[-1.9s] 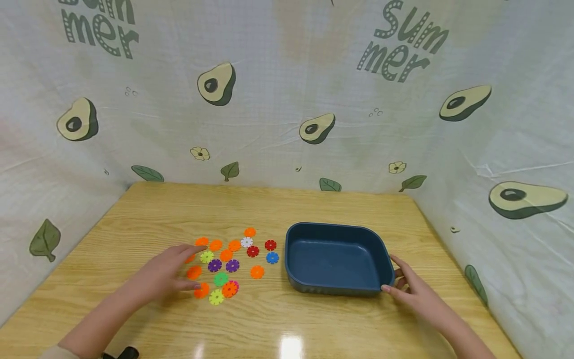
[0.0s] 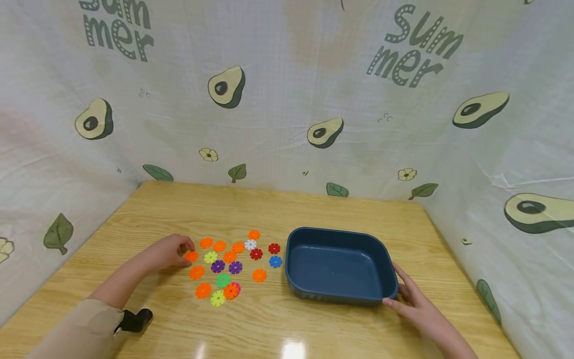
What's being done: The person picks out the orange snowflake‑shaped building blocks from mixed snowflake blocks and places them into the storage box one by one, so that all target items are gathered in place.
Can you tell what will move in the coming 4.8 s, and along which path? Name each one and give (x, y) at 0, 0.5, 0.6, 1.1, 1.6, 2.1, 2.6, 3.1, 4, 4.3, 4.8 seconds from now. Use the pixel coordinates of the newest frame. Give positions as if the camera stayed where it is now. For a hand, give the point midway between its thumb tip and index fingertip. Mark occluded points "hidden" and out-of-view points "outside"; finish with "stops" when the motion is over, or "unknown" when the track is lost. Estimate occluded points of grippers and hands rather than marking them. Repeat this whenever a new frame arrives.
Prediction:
orange snowflake block: (192, 256) (193, 256) (194, 256) (199, 254) (227, 246) (257, 241) (287, 240) (318, 242) (353, 244) (360, 244) (362, 256)
left hand: (189, 263) (190, 262) (191, 261) (197, 259) (225, 247) (256, 242) (288, 240) (322, 242) (357, 247) (364, 248) (367, 258)

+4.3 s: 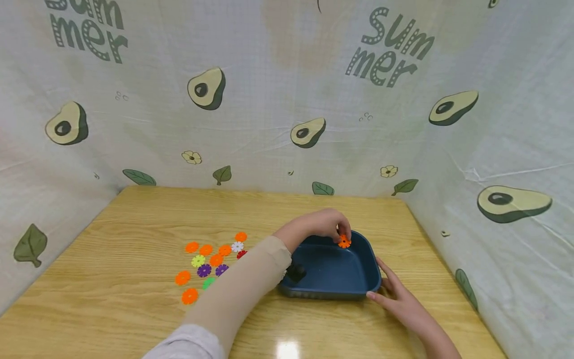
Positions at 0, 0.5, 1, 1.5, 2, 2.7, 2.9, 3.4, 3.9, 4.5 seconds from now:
orange snowflake block: (344, 241) (347, 252) (346, 255) stops
left hand: (348, 245) (352, 255) (352, 259) (353, 260) (352, 262) (345, 249) (339, 247) (311, 253) (275, 267) (244, 286)

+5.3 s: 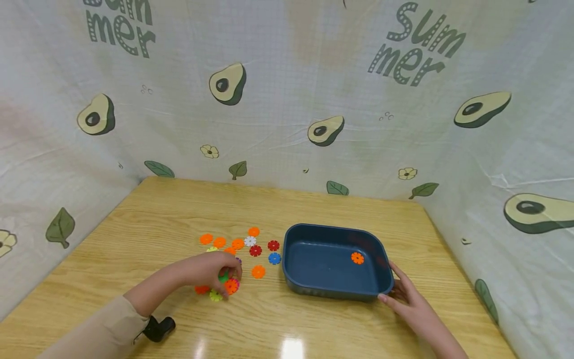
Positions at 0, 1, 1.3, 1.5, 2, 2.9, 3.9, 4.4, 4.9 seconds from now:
orange snowflake block: (231, 286) (233, 285) (235, 284) (238, 280) (253, 267) (303, 251) (346, 240) (359, 243) (364, 256)
left hand: (233, 296) (233, 294) (236, 293) (239, 289) (253, 275) (306, 259) (352, 248) (363, 250) (368, 263)

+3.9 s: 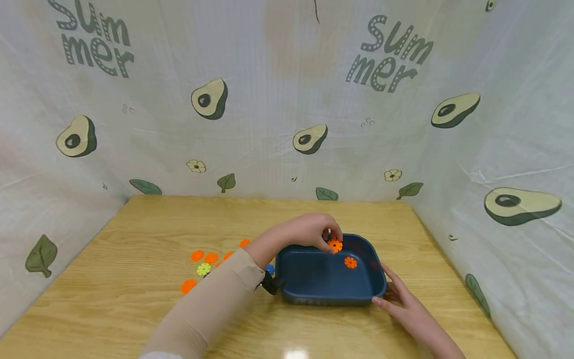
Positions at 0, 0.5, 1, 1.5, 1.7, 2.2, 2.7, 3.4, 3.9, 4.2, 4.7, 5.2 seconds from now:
orange snowflake block: (335, 245) (348, 246) (354, 259) (355, 270) (355, 274) (354, 277) (354, 279) (349, 275) stops
left hand: (341, 252) (353, 253) (359, 265) (358, 277) (359, 281) (358, 282) (358, 283) (364, 266) (338, 260) (315, 257) (269, 273) (253, 282)

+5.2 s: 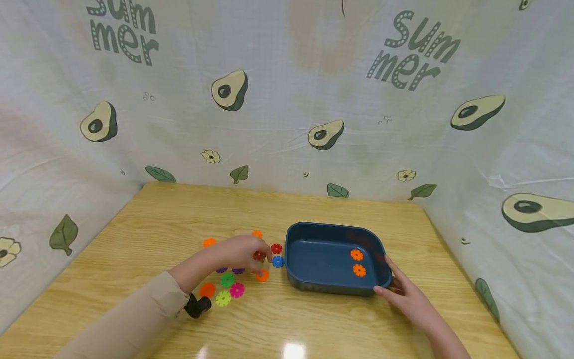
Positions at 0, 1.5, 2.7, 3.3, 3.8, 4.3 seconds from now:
orange snowflake block: (262, 275) (263, 275) (268, 262) (285, 242) (312, 238) (327, 238)
left hand: (266, 273) (263, 283) (269, 268) (288, 248) (315, 245) (331, 242)

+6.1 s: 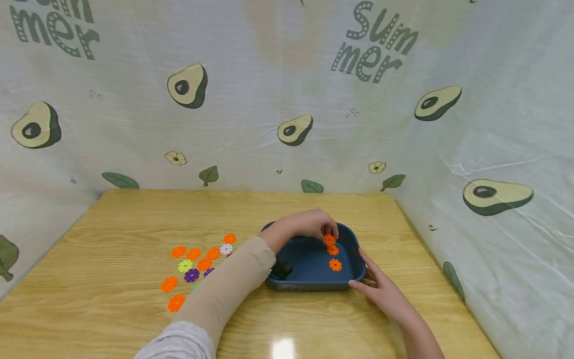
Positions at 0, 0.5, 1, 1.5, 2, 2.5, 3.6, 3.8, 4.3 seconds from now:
orange snowflake block: (329, 239) (324, 246) (321, 250) (320, 250) stops
left hand: (334, 244) (329, 250) (326, 254) (324, 253) (322, 253) (325, 254) (272, 251) (255, 258) (219, 276)

